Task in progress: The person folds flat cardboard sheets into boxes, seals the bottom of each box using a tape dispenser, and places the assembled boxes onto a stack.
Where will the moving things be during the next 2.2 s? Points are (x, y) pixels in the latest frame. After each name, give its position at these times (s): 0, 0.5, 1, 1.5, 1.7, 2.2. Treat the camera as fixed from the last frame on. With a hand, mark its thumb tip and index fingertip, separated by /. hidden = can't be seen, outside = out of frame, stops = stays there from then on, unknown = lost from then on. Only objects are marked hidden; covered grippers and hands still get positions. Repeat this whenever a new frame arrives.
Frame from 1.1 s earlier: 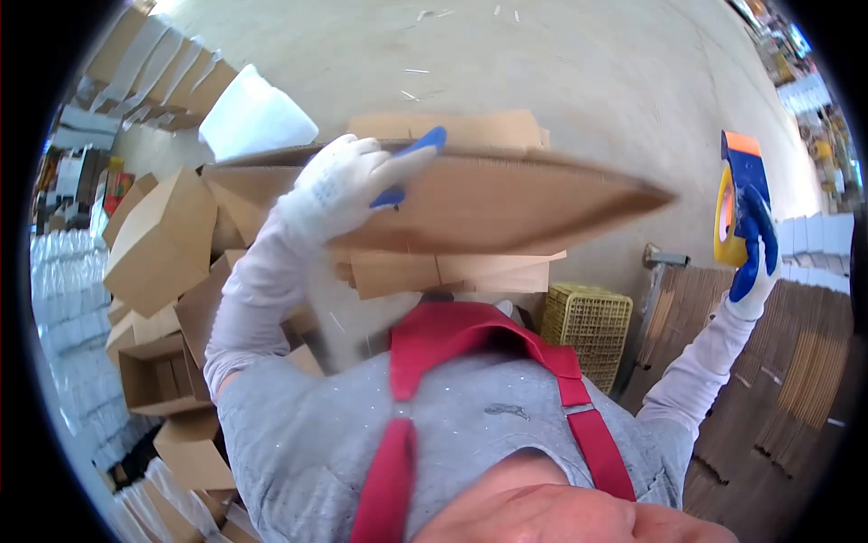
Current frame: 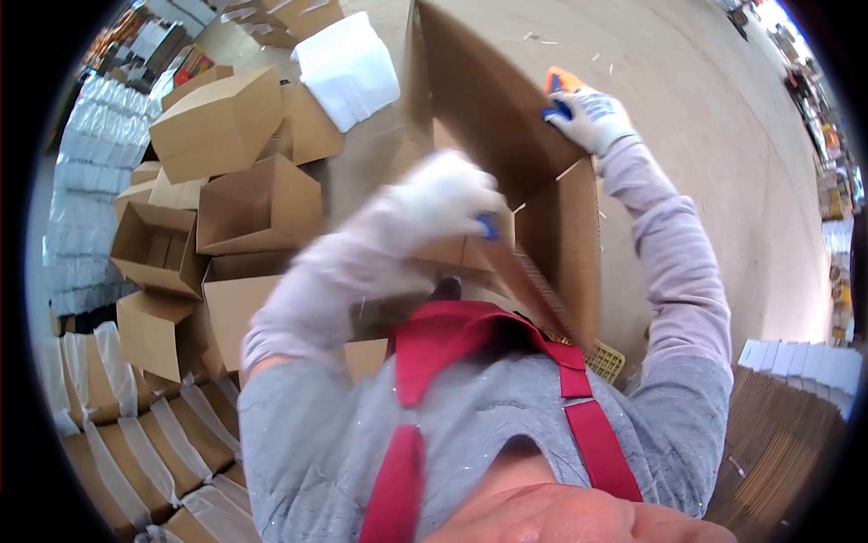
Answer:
brown cardboard box: (505, 174) (470, 174) (462, 164) (470, 161) (470, 162) (463, 166)
blue and orange tape dispenser: (564, 90) (611, 164) (605, 159) (615, 167) (615, 161) (543, 167)
left hand: (473, 230)/(481, 210) (523, 286)/(524, 243) (465, 301)/(472, 284) (458, 125)/(463, 98) (435, 133)/(422, 123) (457, 79)/(438, 56)
right hand: (548, 120)/(555, 107) (579, 188)/(583, 173) (588, 184)/(589, 167) (583, 191)/(588, 172) (570, 187)/(576, 166) (529, 210)/(520, 188)

